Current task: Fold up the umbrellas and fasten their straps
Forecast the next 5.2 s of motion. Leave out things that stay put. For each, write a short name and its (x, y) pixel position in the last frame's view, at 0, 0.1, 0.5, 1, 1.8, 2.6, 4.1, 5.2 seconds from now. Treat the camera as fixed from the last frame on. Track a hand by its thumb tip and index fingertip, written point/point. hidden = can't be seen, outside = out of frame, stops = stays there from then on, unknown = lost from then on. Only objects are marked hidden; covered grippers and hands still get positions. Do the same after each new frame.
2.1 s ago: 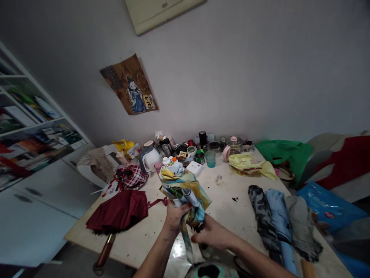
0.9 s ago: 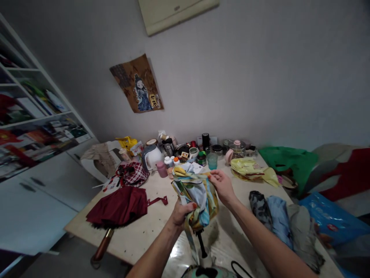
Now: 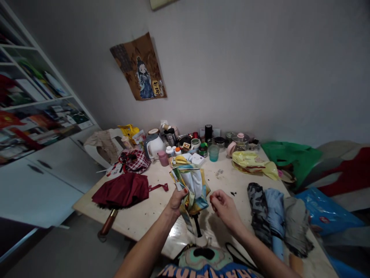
right hand: (208, 197)/(211, 200) (206, 199)/(208, 197) (208, 191)/(210, 192) (205, 197)/(207, 192) (200, 200)/(199, 202) (206, 209)/(205, 215) (200, 202)/(200, 204) (201, 203)/(204, 201)

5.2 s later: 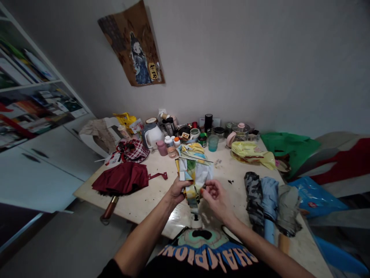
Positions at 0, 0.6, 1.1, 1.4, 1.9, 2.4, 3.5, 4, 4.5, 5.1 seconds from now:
yellow and blue patterned umbrella: (194, 175) (193, 175) (192, 175) (192, 175) (193, 176) (194, 175) (197, 176) (193, 178) (187, 175) (186, 176)
right hand: (201, 190)/(203, 189) (204, 190)/(205, 191) (206, 195)/(205, 200) (205, 197)/(201, 195) (201, 199)/(201, 202) (202, 201)/(200, 203) (192, 202)/(194, 207) (192, 208)/(188, 207) (193, 211)/(189, 204) (189, 202)/(189, 196)

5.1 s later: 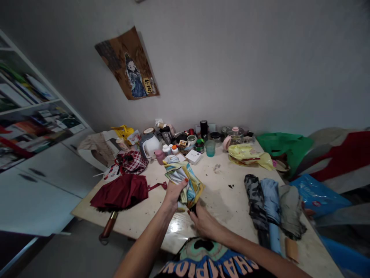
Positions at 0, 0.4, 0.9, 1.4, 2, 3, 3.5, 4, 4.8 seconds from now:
yellow and blue patterned umbrella: (185, 184) (181, 183) (191, 187) (196, 190) (204, 189) (204, 188) (206, 188) (209, 187) (198, 185)
left hand: (188, 179)/(184, 173) (184, 180)/(182, 176) (196, 183)/(195, 173) (197, 196)/(203, 187) (212, 199)/(213, 190) (214, 195)/(212, 184) (216, 200)/(215, 186) unknown
right hand: (189, 211)/(190, 205) (191, 220)/(186, 207) (196, 180)/(197, 175) (202, 189)/(190, 171) (203, 180)/(198, 170) (199, 170)/(199, 162) (214, 164)/(206, 155) (203, 166)/(204, 160) (205, 187)/(209, 188)

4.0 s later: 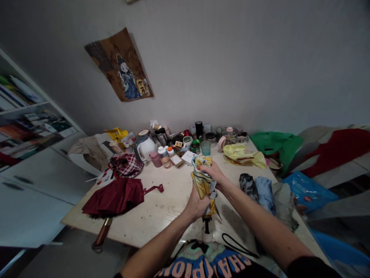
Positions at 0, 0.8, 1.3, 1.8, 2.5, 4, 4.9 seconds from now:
yellow and blue patterned umbrella: (204, 188) (193, 187) (194, 188) (201, 192) (198, 199) (191, 181) (207, 200)
right hand: (198, 168)/(199, 162) (200, 189)/(203, 190) (207, 187)/(209, 189) (207, 190)/(204, 185) (200, 194)/(194, 190) (213, 181)/(216, 187) (206, 171)/(201, 165)

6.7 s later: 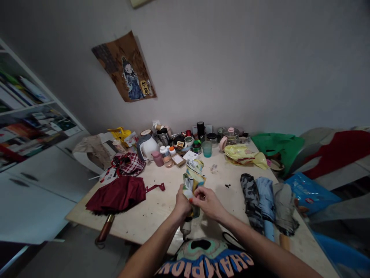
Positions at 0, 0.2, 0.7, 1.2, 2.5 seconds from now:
yellow and blue patterned umbrella: (193, 190) (192, 191) (198, 193) (202, 195) (192, 190)
left hand: (198, 192)/(192, 187) (198, 196)/(187, 185) (205, 204)/(203, 192) (205, 207)/(208, 201) (192, 205)/(195, 201)
right hand: (193, 198)/(196, 199) (196, 196)/(199, 198) (206, 192)/(212, 196) (205, 197)/(204, 195) (200, 188)/(200, 187)

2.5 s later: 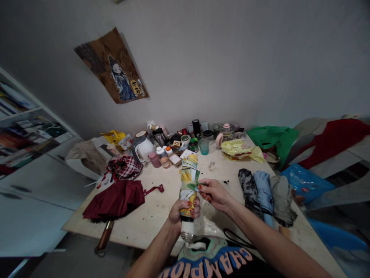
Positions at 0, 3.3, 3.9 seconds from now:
yellow and blue patterned umbrella: (188, 192) (256, 187) (256, 187)
burgundy umbrella: (114, 202) (30, 202) (153, 143)
left hand: (190, 206)/(193, 202) (66, 192)/(60, 194) (124, 195)/(128, 190)
right hand: (197, 188)/(197, 186) (188, 192)/(197, 182) (122, 174)/(135, 168)

